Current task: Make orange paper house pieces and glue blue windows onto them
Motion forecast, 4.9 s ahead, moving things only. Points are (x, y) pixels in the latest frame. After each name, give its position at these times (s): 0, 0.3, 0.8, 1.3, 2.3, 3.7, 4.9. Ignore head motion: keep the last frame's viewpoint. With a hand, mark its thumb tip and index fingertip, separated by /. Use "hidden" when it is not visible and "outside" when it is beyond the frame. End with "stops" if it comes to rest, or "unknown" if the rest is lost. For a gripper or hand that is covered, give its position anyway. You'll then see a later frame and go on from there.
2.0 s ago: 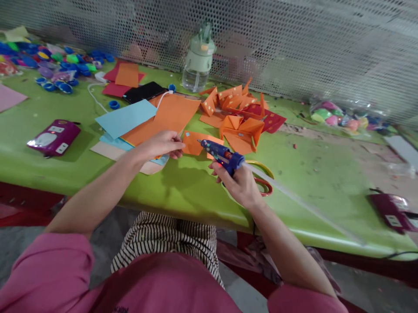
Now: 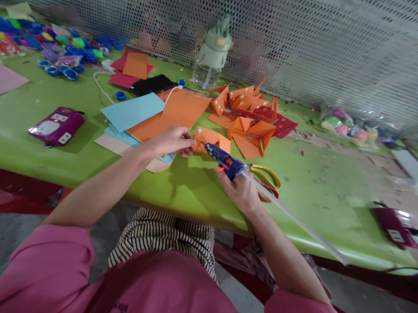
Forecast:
blue hot glue gun: (227, 163) (227, 163) (228, 162) (227, 163) (271, 166) (273, 182) (273, 182)
right hand: (215, 166)/(224, 174) (215, 166)/(225, 175) (215, 166)/(227, 176) (214, 166)/(220, 170) (251, 173)/(264, 175) unknown

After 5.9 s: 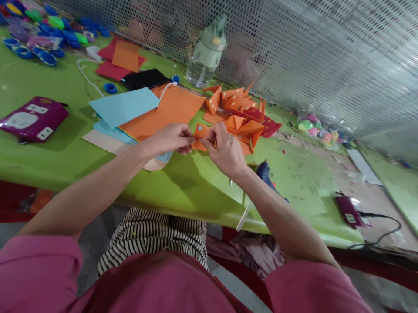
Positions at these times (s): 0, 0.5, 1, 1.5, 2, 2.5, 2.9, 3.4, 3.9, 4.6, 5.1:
blue hot glue gun: (264, 174) (264, 174) (264, 174) (264, 174) (264, 174) (264, 174) (264, 174) (264, 174) (264, 174) (246, 161) hidden
right hand: (204, 139)/(207, 138) (202, 138)/(206, 135) (211, 143)/(205, 137) (200, 150)/(199, 136) (196, 153)/(197, 139) (196, 154)/(195, 140) (195, 154)/(195, 140) (235, 139)/(232, 136) (265, 191)/(266, 173) (238, 167)/(226, 168) unknown

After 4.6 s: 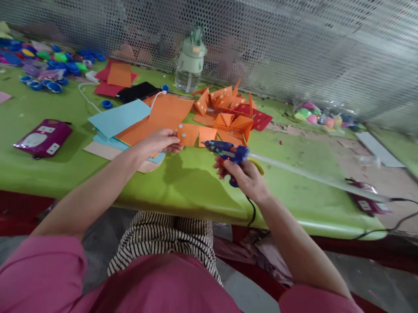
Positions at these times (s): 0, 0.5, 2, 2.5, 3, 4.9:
blue hot glue gun: (229, 153) hidden (205, 151) (207, 151) hidden (221, 149)

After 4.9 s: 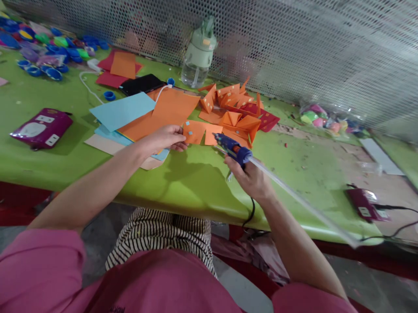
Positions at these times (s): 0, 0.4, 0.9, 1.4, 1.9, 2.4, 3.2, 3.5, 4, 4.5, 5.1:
orange folded paper house piece: (202, 133) (203, 134) (203, 135) (204, 135) (204, 135) (205, 134) (200, 130) (201, 131) (206, 127) (212, 124) (212, 124)
blue hot glue gun: (235, 150) (265, 171) stops
small blue paper window square: hidden hidden hidden hidden (237, 139) (226, 137) (196, 141) (197, 140) stops
left hand: (186, 138)/(187, 138) (189, 140)/(189, 139) (189, 140)/(189, 140) (188, 140)/(190, 140) (189, 139)/(189, 140) (188, 139)/(189, 140) (191, 139)/(190, 140) (190, 139)/(189, 140) (192, 135)/(193, 134) stops
right hand: (226, 158)/(228, 164) (258, 182)/(267, 179) (243, 133)/(239, 134) (240, 135)/(236, 135) (242, 136)/(243, 139) (225, 137)/(227, 139) (198, 139)/(199, 142) (202, 138)/(205, 140) (192, 145)/(197, 145) (193, 136)/(199, 138) (193, 136)/(198, 141)

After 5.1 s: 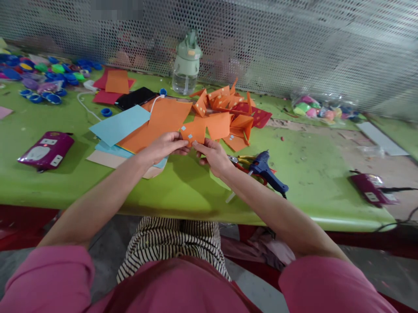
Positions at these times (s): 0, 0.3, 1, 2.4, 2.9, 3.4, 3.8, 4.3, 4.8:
orange folded paper house piece: (205, 128) (203, 128) (193, 138) stops
blue hot glue gun: (263, 167) (263, 167) (263, 167) (263, 167) (263, 167) (263, 167) (263, 167) (273, 164) (247, 138)
small blue paper window square: (190, 136) (189, 136) (179, 140) stops
small blue paper window square: (195, 143) (194, 142) (183, 146) stops
left hand: (188, 142)/(189, 142) (187, 141)/(188, 141) (168, 134)/(168, 134) (206, 112)/(207, 113) (211, 99)/(212, 103) (289, 74)/(274, 133) (150, 112)/(149, 110) (190, 119)/(191, 126) (196, 127)/(196, 131)
right hand: (188, 142)/(194, 146) (187, 143)/(192, 145) (269, 158)/(270, 161) (293, 146)/(291, 145) (287, 148)/(284, 149) (248, 144)/(236, 143) (274, 190)/(259, 173) (277, 174)/(273, 162) (244, 142)/(237, 147)

